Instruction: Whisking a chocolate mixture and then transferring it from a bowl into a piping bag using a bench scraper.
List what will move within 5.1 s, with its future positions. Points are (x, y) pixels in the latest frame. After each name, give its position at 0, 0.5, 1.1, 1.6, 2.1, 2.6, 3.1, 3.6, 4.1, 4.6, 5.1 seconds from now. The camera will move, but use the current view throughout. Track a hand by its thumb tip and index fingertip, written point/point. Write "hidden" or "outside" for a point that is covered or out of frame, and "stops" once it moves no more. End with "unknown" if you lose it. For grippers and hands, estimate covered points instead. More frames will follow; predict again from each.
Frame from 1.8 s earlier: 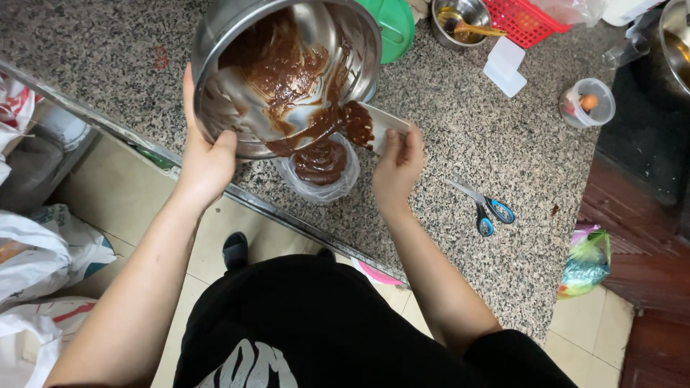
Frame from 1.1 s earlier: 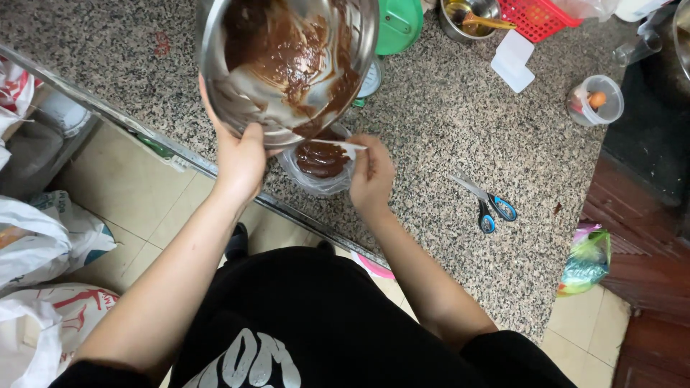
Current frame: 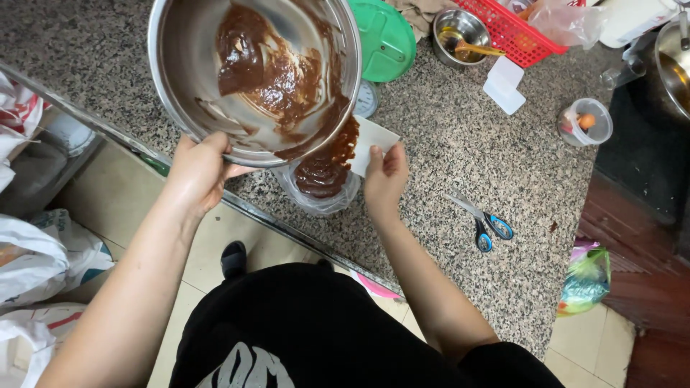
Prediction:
large stainless steel mixing bowl: (254, 67) (240, 66) (204, 90) (191, 93) (188, 83) (188, 83) (188, 83) (188, 83) (188, 83) (188, 83) (192, 92)
white plastic bench scraper: (362, 144) (342, 160) (367, 156) (360, 161) (299, 167) (283, 174) (305, 202) (341, 242) (345, 219) (337, 170) (344, 205)
left hand: (228, 138)/(236, 118) (233, 138)/(216, 113) (216, 152)/(241, 140) (212, 141)/(228, 127) (268, 174)/(280, 179) (278, 171)/(296, 173) (277, 177)/(293, 182) (271, 173)/(288, 187) (209, 170)/(222, 172) (192, 173)/(207, 171) (151, 146)/(158, 151)
right hand: (376, 147)/(375, 143) (360, 161)/(357, 159) (378, 158)/(380, 148) (355, 172)/(367, 151) (310, 203)/(319, 164) (282, 200)/(280, 164) (297, 225)/(304, 190) (323, 267)/(334, 238) (352, 226)/(349, 213) (346, 174)/(350, 170) (339, 210)/(345, 210)

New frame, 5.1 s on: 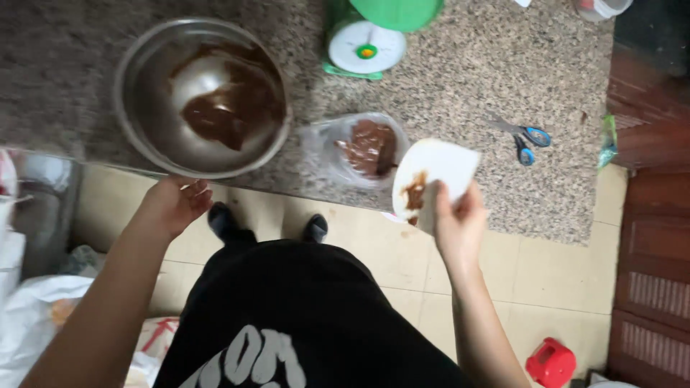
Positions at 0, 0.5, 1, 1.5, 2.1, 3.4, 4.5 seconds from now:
large stainless steel mixing bowl: (203, 98) (207, 96) (206, 94) (212, 105) (212, 104) (224, 95) (247, 109)
white plastic bench scraper: (433, 181) (207, 72) (221, 81) (223, 105) (227, 120) (254, 102) (274, 108)
left hand: (187, 173)/(196, 176) (100, 85)/(118, 74) (122, 112)/(138, 114) (145, 112)/(168, 111) (135, 101)/(172, 107) (146, 73)/(191, 89) (163, 109)/(198, 120)
right hand: (432, 189)/(434, 185) (222, 84)/(229, 69) (239, 96)/(239, 76) (218, 102)/(236, 99) (239, 128)/(246, 120) (257, 105)/(266, 95) (269, 107)/(275, 100)

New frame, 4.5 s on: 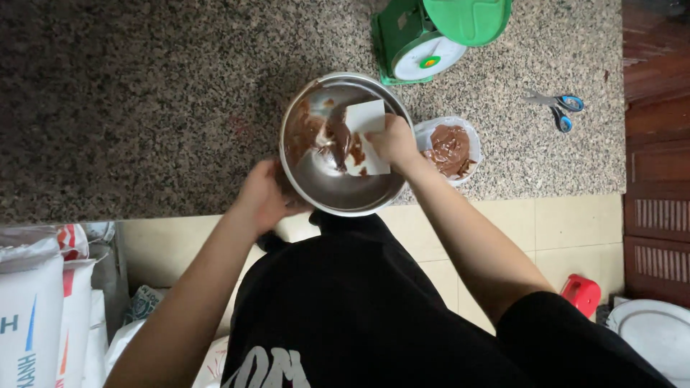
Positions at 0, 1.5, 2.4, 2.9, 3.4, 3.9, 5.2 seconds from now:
large stainless steel mixing bowl: (347, 144) (341, 130) (341, 130) (341, 130) (329, 127) (348, 142) (345, 146)
white plastic bench scraper: (365, 137) (509, 169) (472, 177) (501, 202) (516, 182) (358, 146) (314, 165)
left hand: (278, 161)/(304, 163) (281, 193)/(291, 188) (391, 197)/(399, 193) (381, 192)/(388, 186) (288, 186)/(293, 182) (256, 164)/(283, 159) (284, 154)/(308, 155)
right hand: (362, 137)/(364, 129) (514, 169)/(506, 156) (463, 195)/(470, 167) (497, 221)/(495, 195) (519, 195)/(518, 184) (363, 145)/(367, 143) (316, 165)/(311, 153)

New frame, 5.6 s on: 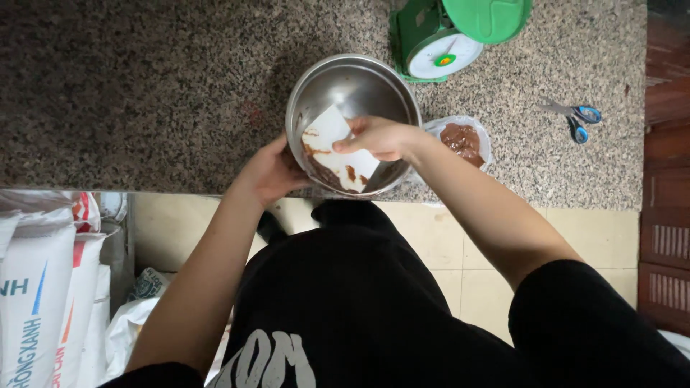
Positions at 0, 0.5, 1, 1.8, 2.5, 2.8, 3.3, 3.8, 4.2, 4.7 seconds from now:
large stainless steel mixing bowl: (354, 125) (358, 105) (358, 105) (358, 105) (355, 102) (358, 108) (357, 110) stops
white plastic bench scraper: (337, 149) (520, 132) (460, 149) (493, 228) (416, 132) (381, 114) (372, 111) (364, 119) (339, 121) (334, 133)
left hand: (289, 131)/(312, 136) (251, 131)/(258, 124) (273, 165)/(264, 147) (274, 165)/(268, 147) (270, 105)/(289, 108) (268, 129)/(286, 134) (281, 93)/(305, 103) (292, 114)/(321, 131) (305, 117)/(334, 126) (299, 116)/(330, 123)
right hand: (336, 150)/(328, 145) (523, 136)/(514, 117) (461, 178)/(475, 142) (489, 255)/(498, 220) (422, 137)/(421, 127) (384, 113)/(391, 104) (374, 111)/(381, 110) (370, 116)/(376, 114) (349, 119)/(353, 115) (332, 132)/(328, 122)

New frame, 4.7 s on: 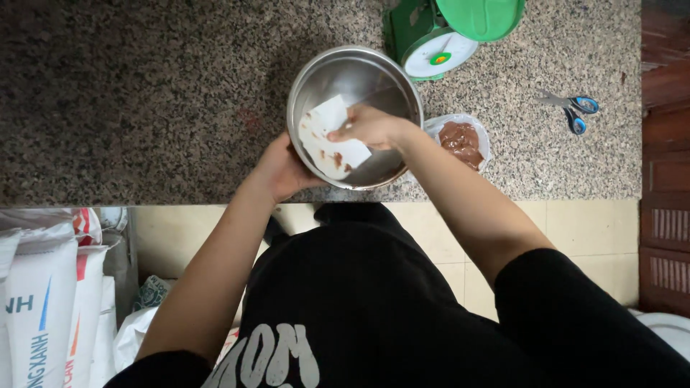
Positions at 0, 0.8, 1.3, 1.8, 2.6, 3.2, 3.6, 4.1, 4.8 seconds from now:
large stainless steel mixing bowl: (355, 117) (361, 131) (364, 127) (360, 143) (362, 138) (361, 138) (364, 139) (365, 141) (370, 132)
white plastic bench scraper: (332, 138) (363, 131) (334, 138) (378, 130) (339, 143) (337, 141) (341, 132) (360, 135) (338, 131)
left hand: (297, 123)/(328, 128) (289, 117)/(323, 128) (307, 144)/(330, 145) (282, 144)/(305, 157) (302, 159)/(330, 157) (304, 121)/(333, 136) (302, 152)/(322, 155) (308, 123)/(335, 130) (312, 142)/(333, 145)
right hand: (330, 137)/(326, 126) (370, 129)/(375, 125) (335, 136)/(337, 128) (378, 129)/(375, 116) (339, 141)/(336, 137) (342, 139)/(355, 138) (343, 131)/(340, 131) (365, 137)/(374, 136) (339, 130)/(342, 122)

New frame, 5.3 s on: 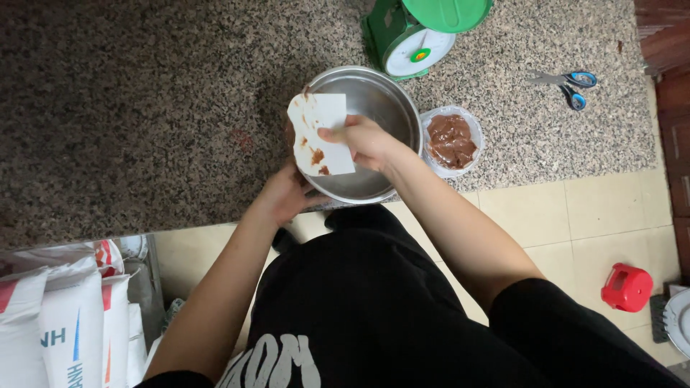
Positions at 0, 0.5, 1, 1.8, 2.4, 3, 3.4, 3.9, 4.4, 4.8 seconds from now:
large stainless steel mixing bowl: (355, 135) (354, 133) (354, 133) (356, 132) (338, 169) (349, 171) (347, 164) (336, 149) (336, 145) (342, 145)
white plastic bench scraper: (320, 134) (510, 149) (448, 161) (474, 190) (388, 96) (370, 82) (330, 135) (339, 134) (322, 124) (321, 121)
left hand: (297, 153)/(317, 150) (286, 170)/(306, 170) (279, 181)/(301, 179) (323, 184)/(324, 177) (279, 181)/(274, 157) (300, 177)/(299, 152) (297, 168)/(295, 145) (277, 165)/(268, 141) (283, 169)/(271, 136) (288, 171)/(276, 139)
right hand: (323, 133)/(321, 126) (508, 154)/(502, 143) (449, 185)/(455, 151) (469, 202)/(474, 189) (391, 103)/(408, 86) (377, 87)/(391, 60) (347, 135)/(350, 114) (342, 135)/(340, 126) (322, 126)/(336, 116) (322, 122)/(331, 111)

